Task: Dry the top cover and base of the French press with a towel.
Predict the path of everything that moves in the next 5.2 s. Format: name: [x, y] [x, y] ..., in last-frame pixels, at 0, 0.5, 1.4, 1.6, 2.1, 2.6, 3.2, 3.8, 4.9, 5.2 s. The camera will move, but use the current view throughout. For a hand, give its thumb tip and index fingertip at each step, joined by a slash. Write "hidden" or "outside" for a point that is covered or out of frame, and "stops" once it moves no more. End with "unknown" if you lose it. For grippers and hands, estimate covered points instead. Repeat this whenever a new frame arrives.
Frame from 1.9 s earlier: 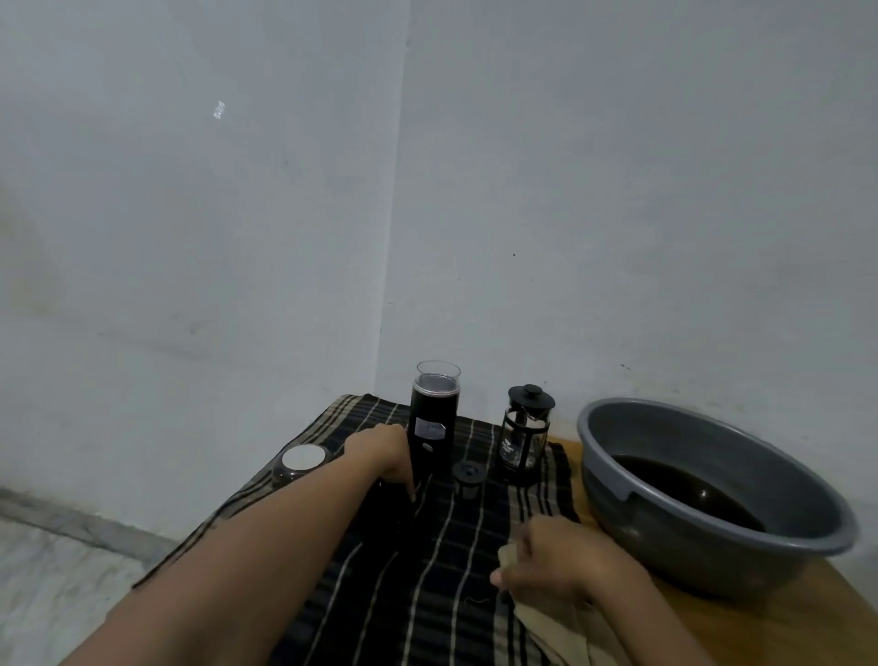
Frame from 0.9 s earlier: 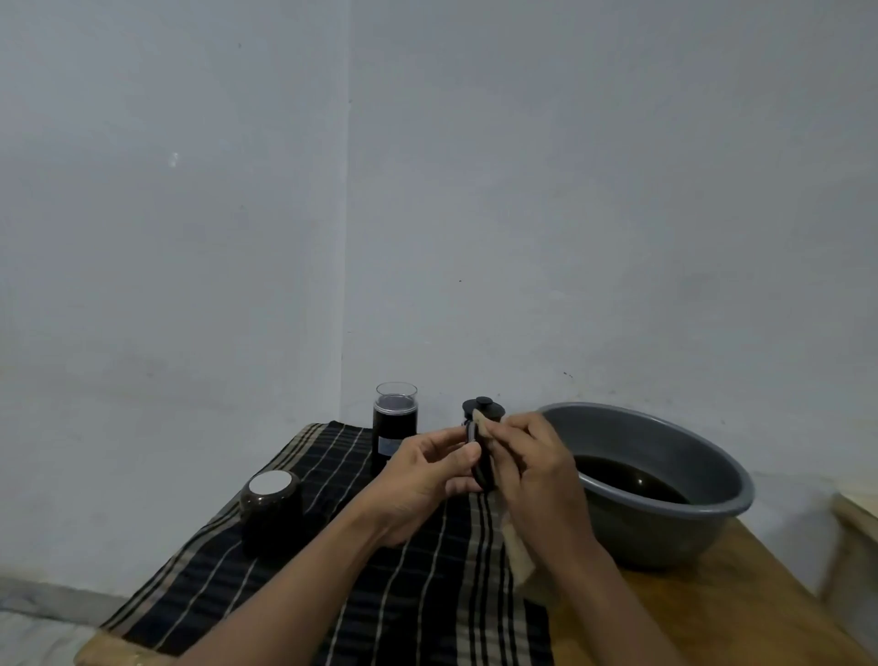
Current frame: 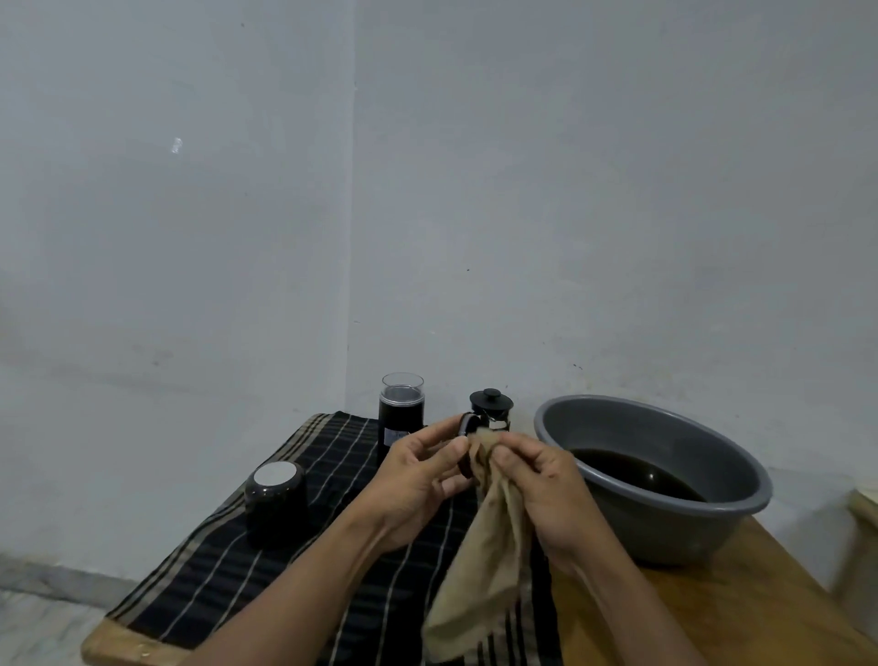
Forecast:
beige towel: [483, 549] [474, 473] [475, 457] [468, 440] [446, 439] [462, 444] [466, 468] [440, 447] [512, 583] [512, 583]
flat round dark lid: [468, 445] [454, 465] [462, 460] [463, 458] [467, 452] [466, 463] [449, 496] [442, 502] [416, 465] [407, 376]
left hand: [464, 442]/[475, 424] [453, 444]/[478, 451] [488, 470]/[480, 445] [471, 444]/[494, 449] [492, 448]/[505, 446] [477, 459]/[494, 462] [436, 462]/[469, 468] [392, 433]/[468, 454] [400, 458]/[417, 443] [402, 370]/[395, 369]
right hand: [493, 445]/[473, 435] [480, 420]/[488, 408] [505, 452]/[485, 443] [488, 450]/[472, 426] [500, 458]/[472, 399] [469, 498]/[473, 413] [461, 489]/[470, 440] [462, 454]/[451, 433] [477, 468]/[481, 444] [400, 387]/[408, 368]

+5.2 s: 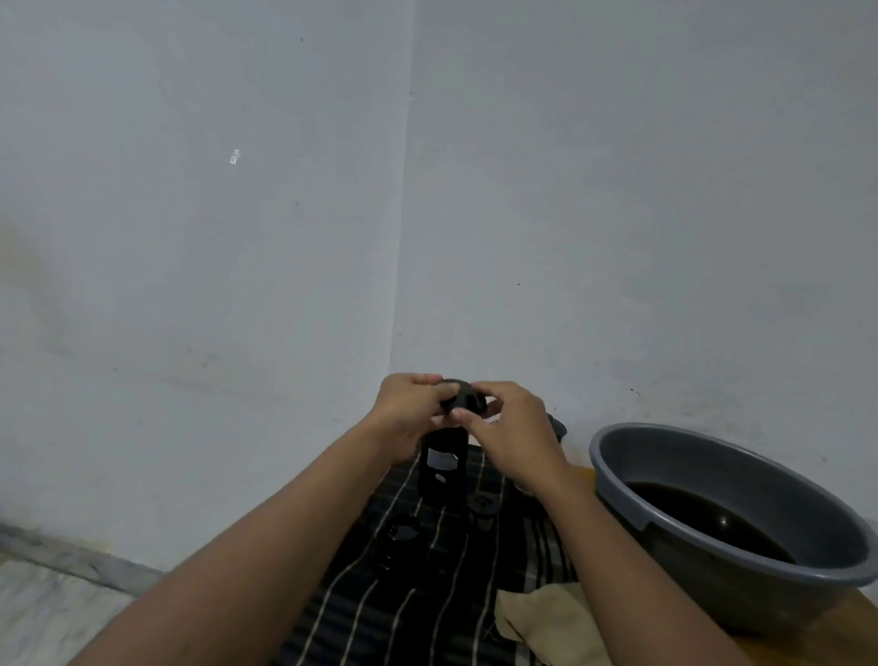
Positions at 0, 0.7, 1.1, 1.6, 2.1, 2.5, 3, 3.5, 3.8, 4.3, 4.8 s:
beige towel: [556, 625] [556, 625] [556, 625] [556, 625] [554, 618] [513, 563] [515, 561] [476, 574] [485, 578] [490, 536] [509, 589]
black cup-shaped base: [405, 547] [405, 547] [405, 547] [405, 547] [405, 543] [464, 540] [478, 548] [465, 530] [463, 502] [465, 535] [472, 548]
left hand: [452, 391]/[444, 388] [436, 392]/[441, 393] [430, 396]/[438, 388] [412, 477]/[396, 441] [431, 566]/[385, 513] [485, 584]/[481, 527] [498, 596]/[484, 538] [468, 480]/[488, 511] [468, 473]/[478, 489] [494, 583]/[479, 523] [485, 594]/[486, 505]
right hand: [453, 410]/[461, 389] [447, 399]/[445, 390] [466, 415]/[447, 387] [497, 506]/[495, 487] [536, 579]/[521, 576] [495, 530]/[488, 524] [510, 493]/[501, 506] [470, 535]/[469, 535] [477, 537]/[477, 495] [498, 556]/[462, 521] [487, 558]/[473, 563]

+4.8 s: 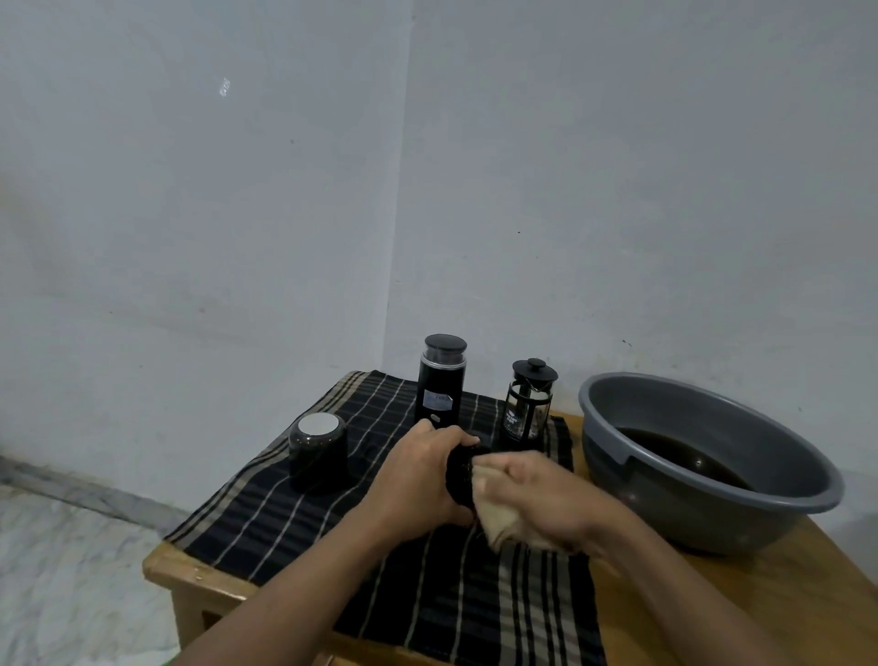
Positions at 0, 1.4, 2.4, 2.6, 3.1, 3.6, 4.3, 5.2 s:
beige towel: [497, 515] [485, 403] [502, 414] [476, 408] [473, 411] [497, 510] [477, 400] [521, 423]
black cup-shaped base: [464, 475] [470, 424] [459, 425] [474, 443] [475, 469] [464, 451] [476, 434] [498, 453]
left hand: [475, 513]/[478, 437] [479, 390]/[492, 409] [443, 379]/[469, 404] [470, 408]/[496, 441] [462, 418]/[497, 453] [436, 410]/[460, 444] [467, 395]/[488, 425] [521, 421]/[509, 424]
right hand: [478, 481]/[464, 486] [502, 395]/[467, 393] [518, 397]/[507, 375] [504, 409]/[481, 398] [482, 399]/[482, 407] [487, 436]/[490, 480] [491, 389]/[476, 389] [556, 398]/[513, 419]

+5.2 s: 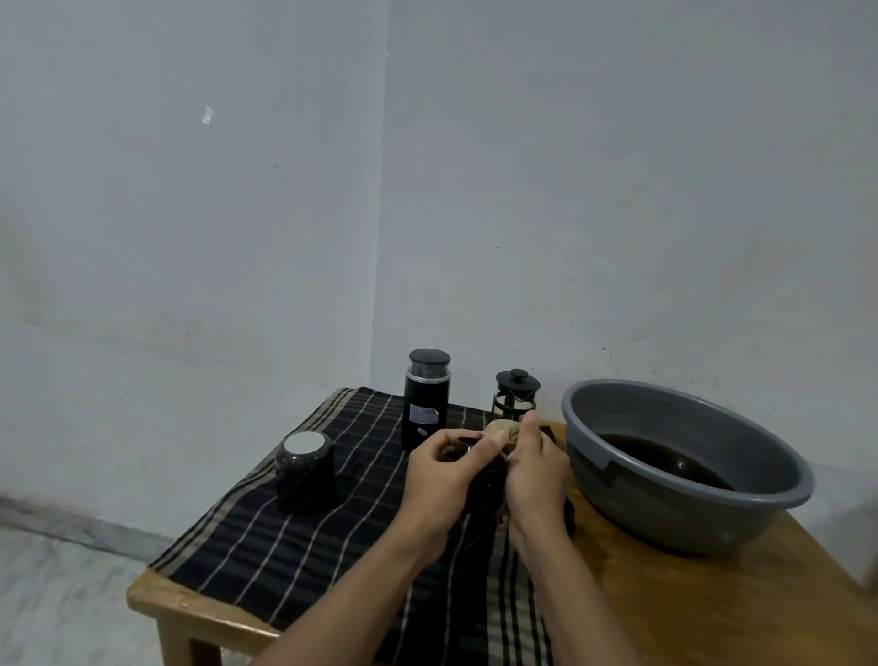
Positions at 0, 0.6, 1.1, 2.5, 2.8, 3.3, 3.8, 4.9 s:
beige towel: [503, 434] [466, 426] [479, 503] [524, 492] [527, 480] [525, 430] [543, 454] [528, 433]
black cup-shaped base: [476, 464] [443, 435] [446, 425] [416, 482] [414, 484] [412, 487] stops
small black filter insert: hidden hidden hidden [462, 460] [475, 455] [499, 446] [505, 457] [507, 446]
left hand: [499, 431]/[489, 435] [421, 384]/[471, 413] [456, 394]/[452, 415] [435, 508]/[396, 459] [492, 462]/[448, 427] [514, 469]/[508, 386] [535, 465]/[537, 449] [526, 456]/[529, 431]
right hand: [534, 408]/[493, 430] [483, 421]/[465, 405] [462, 436]/[446, 437] [534, 471]/[516, 462] [523, 461]/[518, 451] [525, 455]/[506, 431] [545, 450]/[522, 441] [549, 442]/[534, 423]

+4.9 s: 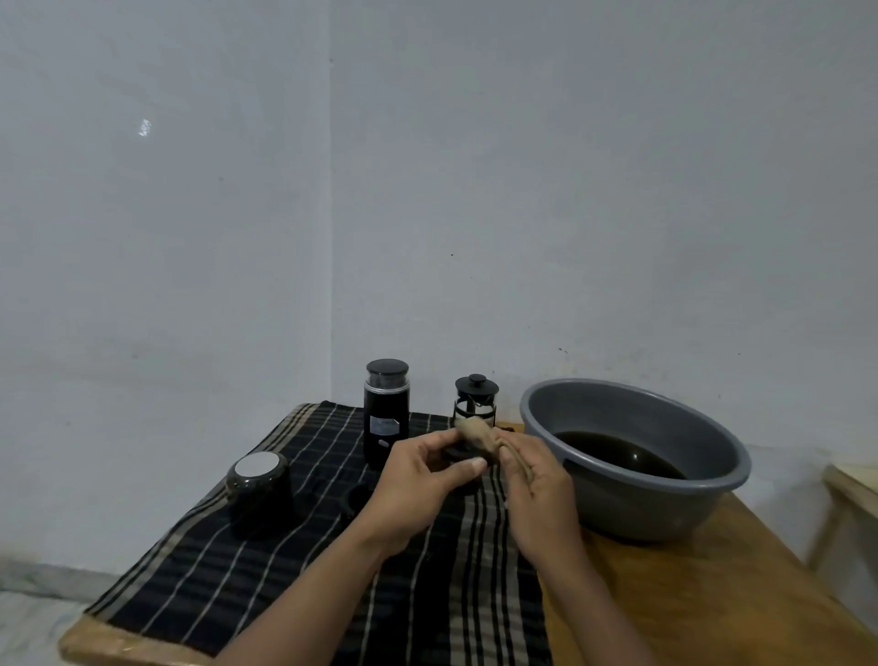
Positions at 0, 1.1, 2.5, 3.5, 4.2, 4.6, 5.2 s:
beige towel: [483, 438] [462, 460] [487, 492] [475, 502] [444, 442] [448, 442] [479, 495]
small black filter insert: [462, 452] hidden [461, 468] hidden hidden hidden [458, 477]
left hand: [480, 461]/[483, 436] [442, 418]/[463, 427] [460, 451]/[449, 470] [456, 434]/[457, 472] [436, 441]/[459, 462] [448, 444]/[454, 465] [436, 458]/[467, 488]
right hand: [503, 446]/[488, 427] [468, 469]/[460, 434] [482, 437]/[454, 461] [476, 421]/[464, 458] [468, 414]/[449, 454] [469, 426]/[448, 454] [483, 430]/[484, 471]

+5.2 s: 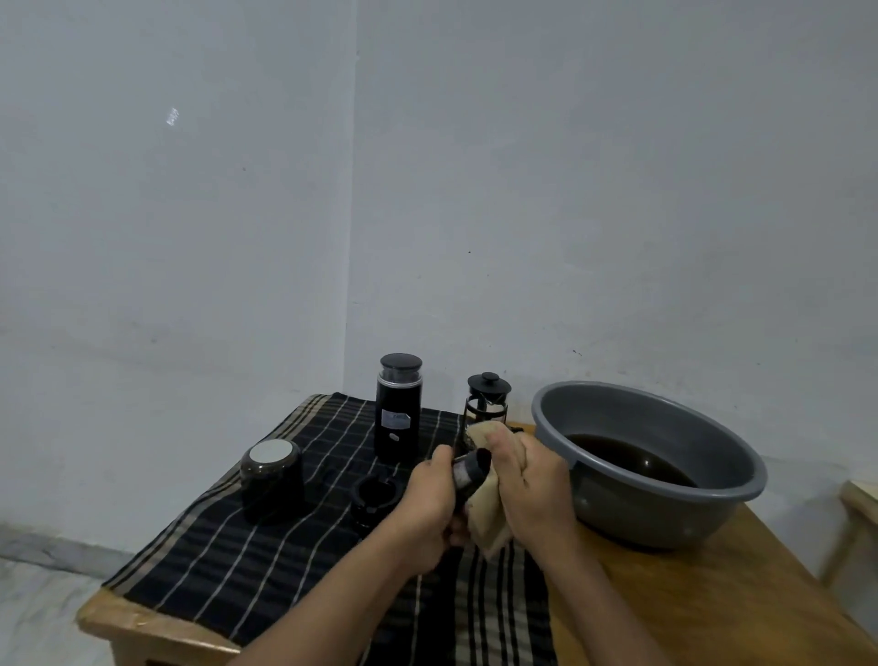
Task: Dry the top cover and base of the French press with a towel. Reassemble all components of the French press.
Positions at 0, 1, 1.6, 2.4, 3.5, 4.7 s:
beige towel: [491, 492] [478, 556] stops
flat round dark lid: [401, 361] [401, 361] [401, 361] [387, 352] [370, 338] [334, 406]
black cup-shaped base: [376, 504] [376, 504] [382, 510] [467, 438] [476, 465] [475, 444]
small black filter insert: [469, 474] [402, 451] [385, 494] hidden hidden hidden
tall black cylindrical coffee press body: [398, 412] [398, 412] [398, 412] [403, 396] [420, 397] [402, 421]
left hand: [448, 453]/[478, 485] [421, 453]/[394, 430] [373, 472]/[358, 489] [423, 390]/[399, 389] [437, 366]/[411, 380] [419, 386]/[408, 410]
right hand: [497, 427]/[496, 469] [421, 470]/[419, 431] [367, 527]/[372, 486] [448, 452]/[473, 413] [487, 424]/[478, 436] [459, 446]/[496, 400]

